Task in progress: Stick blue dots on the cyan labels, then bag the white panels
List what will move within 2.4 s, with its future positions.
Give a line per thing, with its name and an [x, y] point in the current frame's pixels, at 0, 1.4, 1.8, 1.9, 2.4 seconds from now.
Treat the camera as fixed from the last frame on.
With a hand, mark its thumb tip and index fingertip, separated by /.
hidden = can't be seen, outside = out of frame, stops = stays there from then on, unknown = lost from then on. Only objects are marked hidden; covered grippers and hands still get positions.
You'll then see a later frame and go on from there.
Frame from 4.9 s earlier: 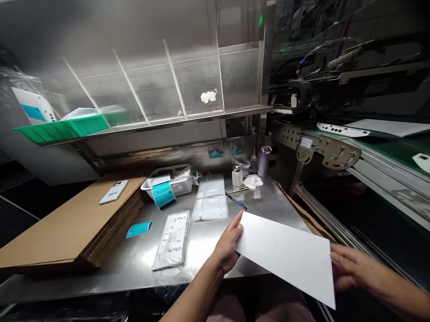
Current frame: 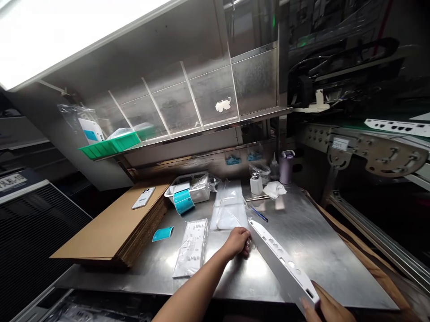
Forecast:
clear plastic bag: [247, 240] [253, 222] [271, 229] [289, 246] [304, 239]
left hand: [253, 231]/[252, 240] [251, 225]/[252, 214] [282, 278]/[286, 251] [306, 315]/[308, 275] [326, 319]/[322, 280]

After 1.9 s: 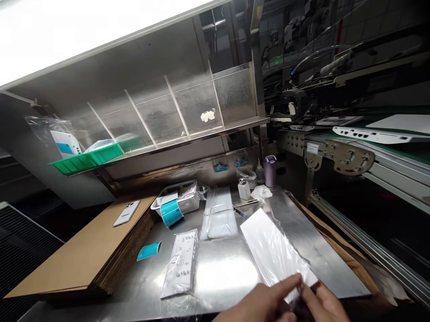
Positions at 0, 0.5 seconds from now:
clear plastic bag: [274, 249] [288, 240]
left hand: [291, 316]/[292, 275] [310, 318]/[305, 278]

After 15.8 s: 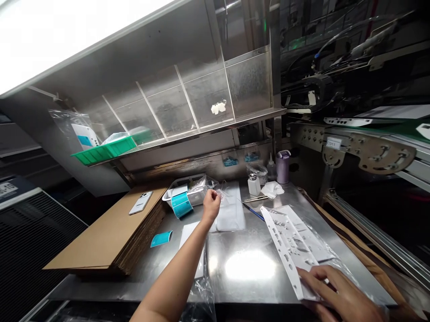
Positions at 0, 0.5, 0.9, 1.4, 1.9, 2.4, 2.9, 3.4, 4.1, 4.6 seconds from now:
white plastic panel: hidden hidden hidden [276, 249] [277, 226] [288, 229] [291, 234] [292, 233] [289, 230] [288, 250]
clear plastic bag: [220, 199] [239, 221] [240, 222] [255, 221] [278, 220] [291, 220] [295, 225] [295, 225] [292, 233] [295, 255]
left hand: [219, 194]/[218, 194] [248, 218]/[248, 223] [245, 212]/[251, 214] [272, 246]/[280, 230] [273, 257]/[278, 262] [270, 265]/[280, 255] [267, 259]/[278, 257] [268, 260]/[278, 257] outside/[316, 291] [274, 257]/[283, 253]

